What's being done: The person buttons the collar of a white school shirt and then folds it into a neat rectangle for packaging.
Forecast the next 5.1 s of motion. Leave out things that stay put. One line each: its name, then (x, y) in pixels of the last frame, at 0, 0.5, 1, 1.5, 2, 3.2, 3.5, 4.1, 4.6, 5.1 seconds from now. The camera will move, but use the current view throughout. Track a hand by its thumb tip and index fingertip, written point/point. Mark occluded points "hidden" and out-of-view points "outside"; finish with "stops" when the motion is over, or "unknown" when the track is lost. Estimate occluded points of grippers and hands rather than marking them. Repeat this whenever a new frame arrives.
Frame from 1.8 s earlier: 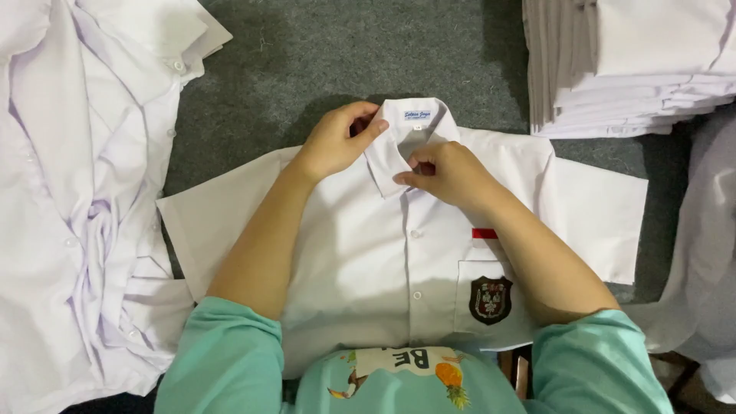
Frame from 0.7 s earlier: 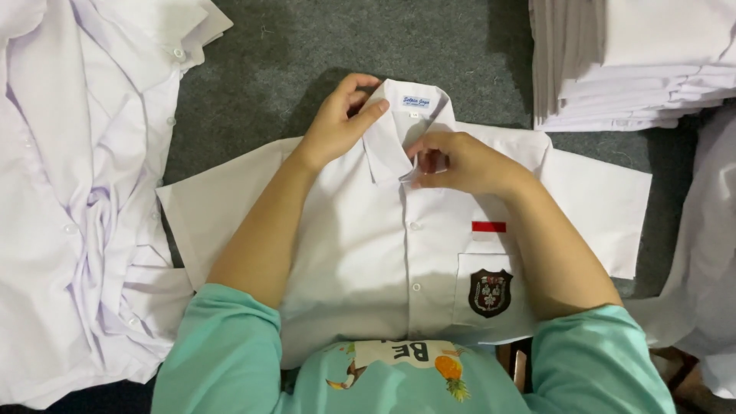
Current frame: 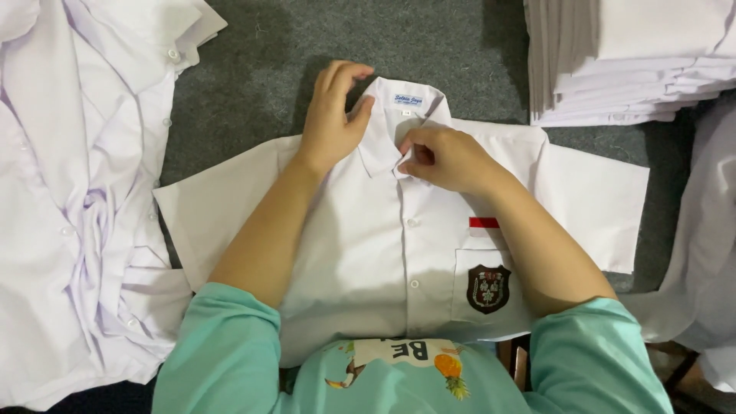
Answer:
left hand: (369, 98)/(372, 72) (395, 166)/(396, 152) (395, 169)/(393, 160) (400, 164)/(391, 160) (419, 159)/(404, 157) (372, 99)/(365, 92) (375, 104)/(367, 104) (379, 92)/(379, 92) (382, 95)/(378, 87) (374, 92)/(377, 90)
right hand: (404, 170)/(405, 160) (416, 152)/(411, 141) (425, 137)/(421, 132) (447, 110)/(436, 104) (447, 94)/(438, 89) (444, 91)/(440, 92) (433, 102)/(449, 115) (438, 91)/(451, 111) (432, 95)/(442, 105) (435, 93)/(435, 107)

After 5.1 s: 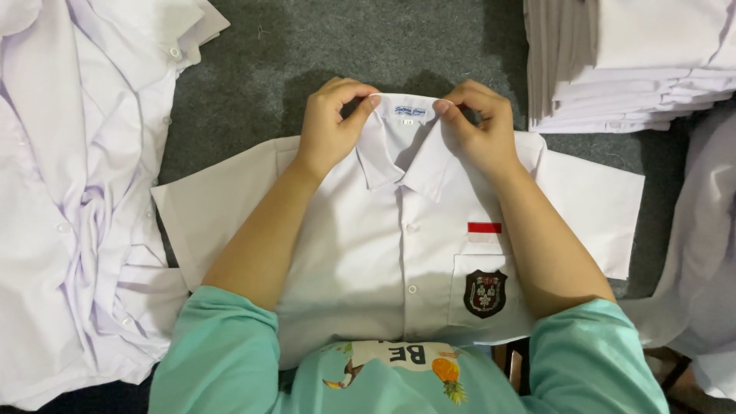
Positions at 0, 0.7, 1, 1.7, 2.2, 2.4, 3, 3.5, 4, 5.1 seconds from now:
left hand: (377, 97)/(380, 94) (355, 106)/(358, 120) (358, 119)/(358, 125) (373, 114)/(396, 113) (391, 109)/(380, 113) (393, 105)/(377, 108) (391, 102)/(375, 103) (381, 101)/(373, 102) (384, 105)/(376, 108) (382, 96)/(368, 106)
right hand: (438, 99)/(437, 113) (462, 97)/(470, 132) (460, 109)/(470, 132) (446, 103)/(458, 125) (390, 159)/(398, 166) (391, 158)/(407, 171) (392, 165)/(422, 175) (380, 158)/(389, 142) (381, 153)/(394, 159) (390, 167)/(390, 122)

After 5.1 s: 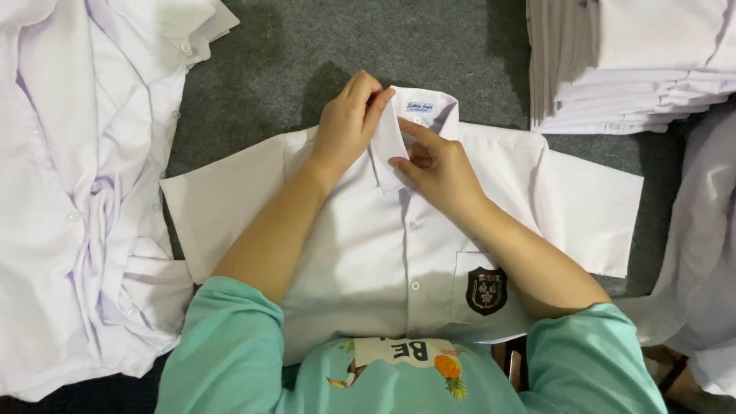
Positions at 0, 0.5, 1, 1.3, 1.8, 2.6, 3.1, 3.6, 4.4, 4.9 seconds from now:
left hand: (388, 93)/(374, 102) (383, 90)/(371, 100) (421, 134)/(402, 138) (431, 174)/(415, 163) (437, 157)/(420, 155) (437, 158)/(436, 142) (437, 151)/(443, 129) (440, 147)/(447, 115) (388, 101)/(394, 93) (386, 101)/(392, 92)
right hand: (395, 163)/(396, 118) (394, 164)/(393, 119) (452, 89)/(449, 96) (441, 97)/(441, 103) (458, 84)/(445, 105) (454, 98)/(447, 124) (452, 101)/(449, 126) (453, 106)/(441, 124) (452, 109)/(449, 106) (451, 107)/(448, 105)

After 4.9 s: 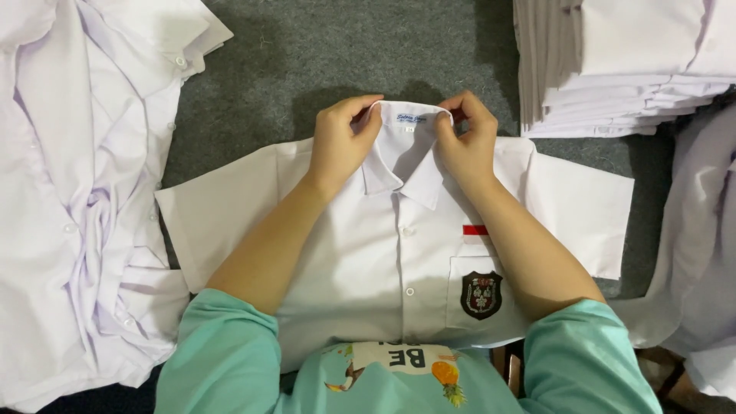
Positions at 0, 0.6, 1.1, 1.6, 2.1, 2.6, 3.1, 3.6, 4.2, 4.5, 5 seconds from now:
white school shirt with pocket badge: (401, 248) (402, 248) (402, 247) (398, 246) (399, 246) (402, 248) (402, 246) (401, 242) (397, 236) (395, 217) (396, 223)
left hand: (377, 109)/(383, 100) (369, 97)/(387, 98) (373, 99)/(381, 99) (375, 104)/(379, 100) (368, 94)/(373, 95) (367, 112)/(359, 128) (385, 111)/(372, 129) (380, 106)/(366, 124) (335, 116)/(329, 121) (335, 107)/(332, 84) (393, 167)/(378, 110)
right hand: (442, 113)/(439, 111) (449, 110)/(438, 110) (450, 108)/(439, 117) (392, 140)/(400, 142) (385, 139)/(401, 144) (440, 100)/(444, 135) (445, 92)/(447, 127) (442, 89)/(444, 125) (477, 123)/(492, 131) (470, 101)/(476, 89) (398, 145)/(395, 138)

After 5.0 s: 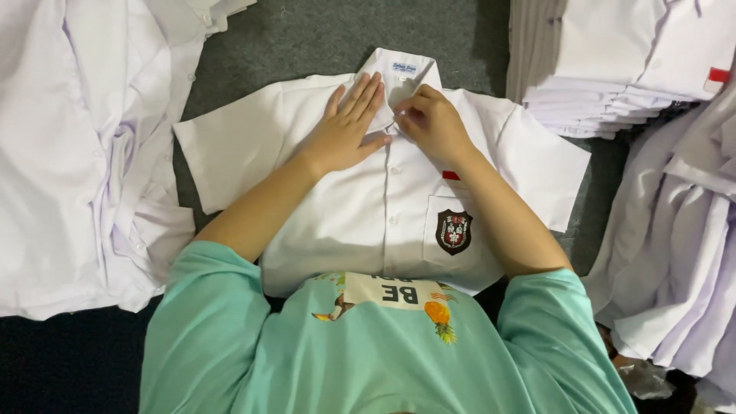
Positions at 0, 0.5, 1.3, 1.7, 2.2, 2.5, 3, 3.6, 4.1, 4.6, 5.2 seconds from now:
left hand: (391, 138)/(383, 85) (381, 114)/(384, 76) (375, 99)/(379, 65) (387, 99)/(380, 62) (424, 167)/(418, 115) (398, 125)/(411, 116) (379, 98)/(382, 64) (399, 44)/(383, 51) (398, 50)/(384, 43) (414, 124)/(410, 86) (374, 56)/(369, 49)
right hand: (397, 117)/(396, 111) (454, 62)/(451, 67) (371, 141)/(374, 103) (397, 129)/(395, 92) (410, 111)/(419, 74) (413, 109)/(423, 73) (379, 137)/(384, 99) (380, 136)/(385, 99) (380, 137)/(386, 100) (435, 66)/(433, 67) (429, 63)/(429, 61)

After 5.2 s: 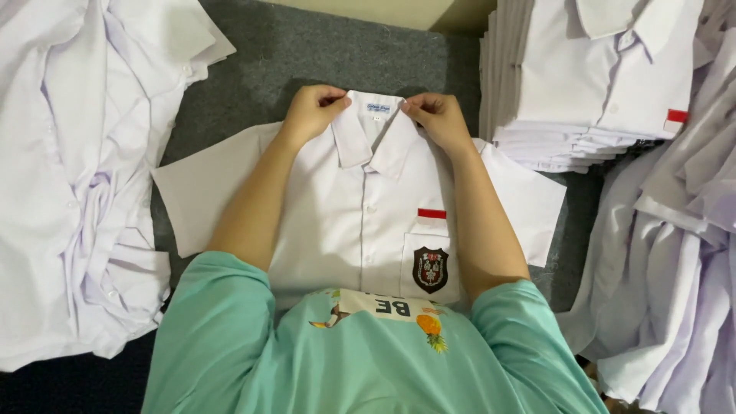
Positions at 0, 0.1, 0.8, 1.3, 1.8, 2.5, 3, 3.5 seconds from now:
left hand: (350, 102)/(346, 94) (347, 102)/(344, 94) (345, 92)/(349, 91) (347, 94)/(349, 94) (319, 112)/(310, 97) (205, 145)/(190, 135) (275, 212)/(266, 180) (244, 207)/(225, 200)
right hand: (400, 109)/(401, 107) (401, 108)/(400, 105) (402, 101)/(400, 103) (404, 100)/(402, 103) (407, 96)/(404, 90) (333, 162)/(326, 131) (336, 164)/(329, 132) (491, 212)/(503, 190)

